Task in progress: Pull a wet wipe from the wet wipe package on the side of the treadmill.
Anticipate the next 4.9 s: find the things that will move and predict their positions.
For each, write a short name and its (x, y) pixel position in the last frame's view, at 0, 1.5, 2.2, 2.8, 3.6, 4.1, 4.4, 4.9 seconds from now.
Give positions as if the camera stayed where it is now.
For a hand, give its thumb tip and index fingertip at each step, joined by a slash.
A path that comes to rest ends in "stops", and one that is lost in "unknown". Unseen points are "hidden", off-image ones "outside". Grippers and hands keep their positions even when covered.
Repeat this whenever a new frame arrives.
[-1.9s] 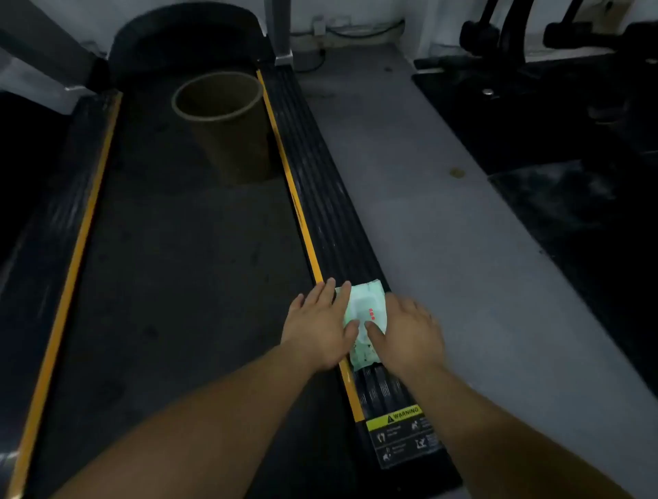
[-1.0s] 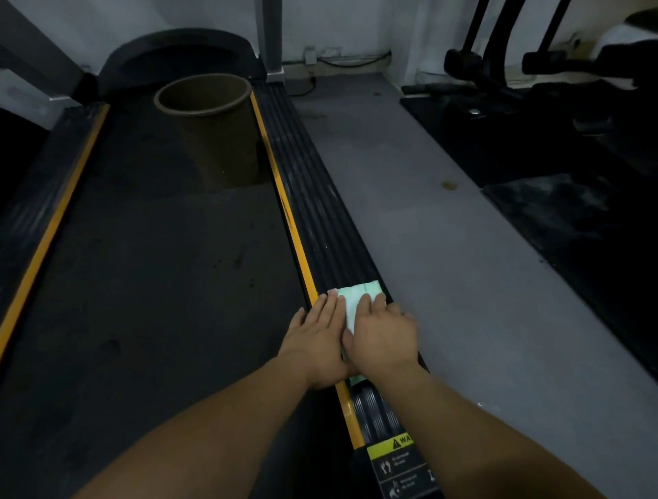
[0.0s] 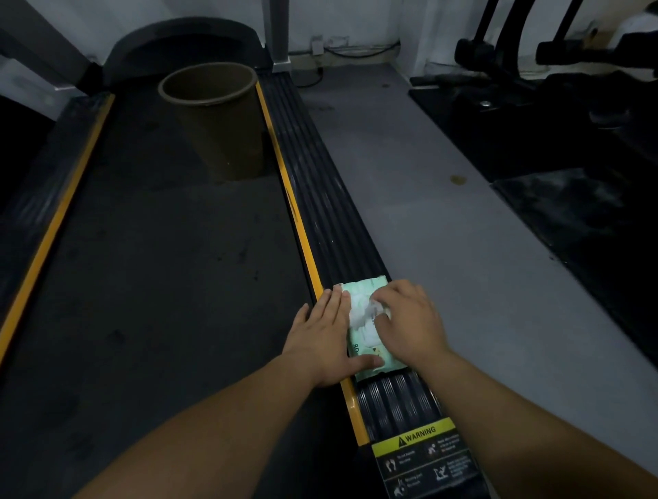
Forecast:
white wet wipe: (370, 312) (372, 285) (372, 258) (380, 237) (357, 268) (324, 248) (323, 242) (337, 231)
flip lid of green wet wipe package: hidden hidden (413, 311) (413, 311) (413, 311) (388, 305) (372, 312) (371, 307)
left hand: (380, 358)/(345, 288) (381, 357)/(346, 287) (383, 357)/(348, 289) (356, 214)/(353, 219) (345, 239)/(352, 240) (323, 213)/(326, 225) (320, 210)/(322, 221) (331, 198)/(333, 208)
right hand: (383, 312)/(372, 299) (380, 273)/(380, 280) (385, 232)/(381, 231) (377, 200)/(379, 201) (382, 275)/(382, 268) (385, 281)/(390, 275) (375, 362)/(373, 333) (366, 225)/(374, 187)

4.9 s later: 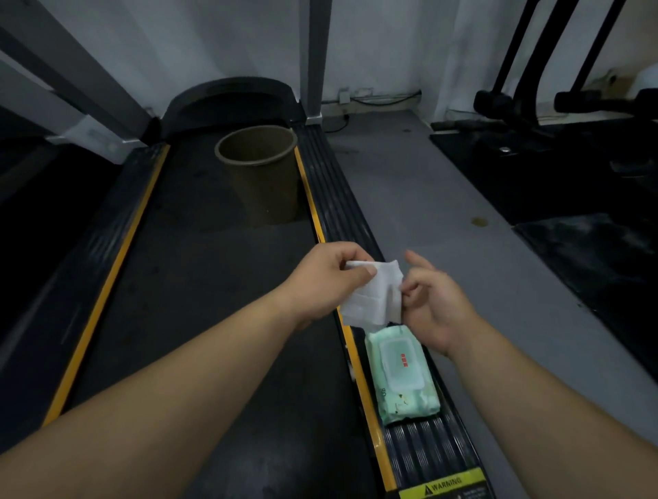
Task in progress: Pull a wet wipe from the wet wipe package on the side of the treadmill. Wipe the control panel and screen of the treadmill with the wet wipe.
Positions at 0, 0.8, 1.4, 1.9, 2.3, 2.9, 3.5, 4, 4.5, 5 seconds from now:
white wet wipe: (373, 294) hidden hidden hidden outside outside outside outside outside outside

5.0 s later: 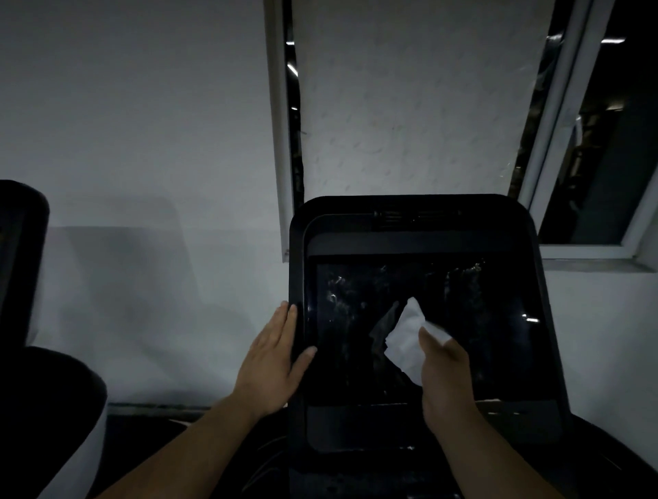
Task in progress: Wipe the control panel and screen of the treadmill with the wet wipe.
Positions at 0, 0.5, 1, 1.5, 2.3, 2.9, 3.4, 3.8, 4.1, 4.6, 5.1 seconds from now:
white wet wipe: (411, 341) (385, 280) (332, 274) (340, 272) (391, 269) (396, 267) (377, 273) (363, 299) (342, 312) (351, 316) (370, 328)
right hand: (421, 334)/(411, 339) (385, 292)/(384, 270) (328, 302)/(322, 281) (311, 302)/(327, 276) (359, 299)/(383, 268) (361, 294)/(386, 266) (345, 301)/(369, 270) (331, 335)/(348, 301) (307, 348)/(331, 312) (316, 355)/(338, 318) (332, 369)/(361, 329)

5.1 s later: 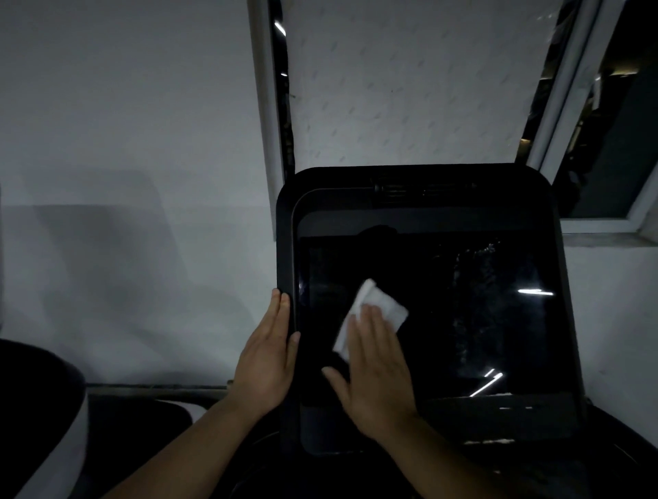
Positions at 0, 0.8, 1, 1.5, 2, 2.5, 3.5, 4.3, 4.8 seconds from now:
white wet wipe: (369, 318) (333, 371) (397, 360) (396, 382) (332, 384) (370, 384) (427, 358) (491, 355) (506, 344)
left hand: (295, 332)/(280, 294) (294, 333)/(281, 294) (295, 334)/(281, 294) (294, 332)/(281, 294) (296, 333)/(281, 293) (294, 335)/(281, 295) (296, 337)/(282, 295) (300, 335)/(288, 298) (417, 361)/(414, 315)
right hand: (327, 364)/(359, 319) (297, 426)/(323, 369) (356, 402)/(388, 358) (365, 437)/(385, 380) (303, 449)/(319, 384) (344, 448)/(357, 387) (395, 410)/(414, 356) (463, 407)/(477, 354) (469, 387)/(490, 340)

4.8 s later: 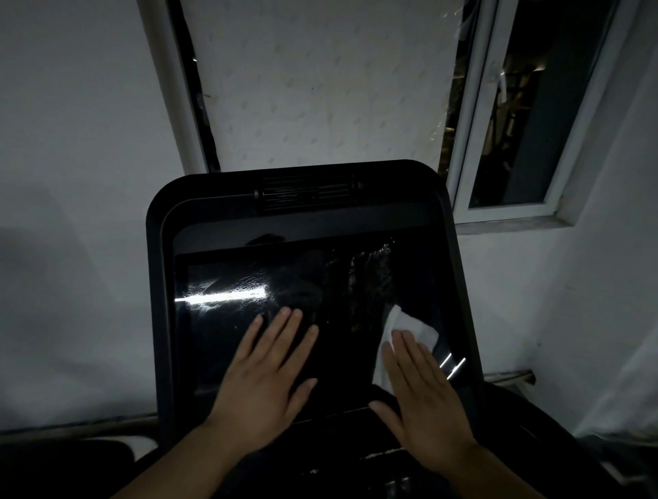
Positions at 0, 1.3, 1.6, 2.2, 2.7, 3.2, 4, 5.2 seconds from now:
white wet wipe: (404, 347) (369, 313) (364, 300) (349, 249) (376, 243) (391, 264) (373, 374) (363, 403)
left hand: (310, 377)/(306, 328) (309, 382)/(310, 333) (311, 386)/(311, 335) (291, 400)/(290, 348) (289, 396)/(287, 343) (293, 415)/(299, 364) (318, 450)/(331, 415) (303, 437)/(303, 381)
right hand: (369, 396)/(389, 344) (338, 359)/(358, 312) (328, 342)/(352, 298) (312, 288)/(339, 248) (334, 277)/(364, 242) (354, 301)/(379, 260) (343, 423)/(360, 373) (331, 459)/(352, 399)

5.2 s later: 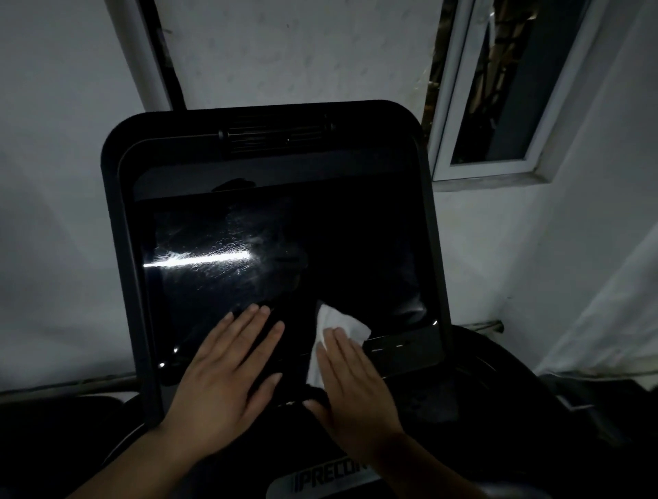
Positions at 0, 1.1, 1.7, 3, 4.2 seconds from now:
white wet wipe: (336, 343) (315, 352) (234, 370) (268, 200) (302, 322)
left hand: (276, 372)/(275, 322) (217, 361)/(213, 312) (184, 358)/(179, 310) (189, 358)/(187, 309) (215, 426)/(211, 359)
right hand: (306, 392)/(326, 340) (284, 405)/(300, 352) (219, 436)/(221, 373) (246, 250)/(254, 202) (274, 370)/(289, 320)

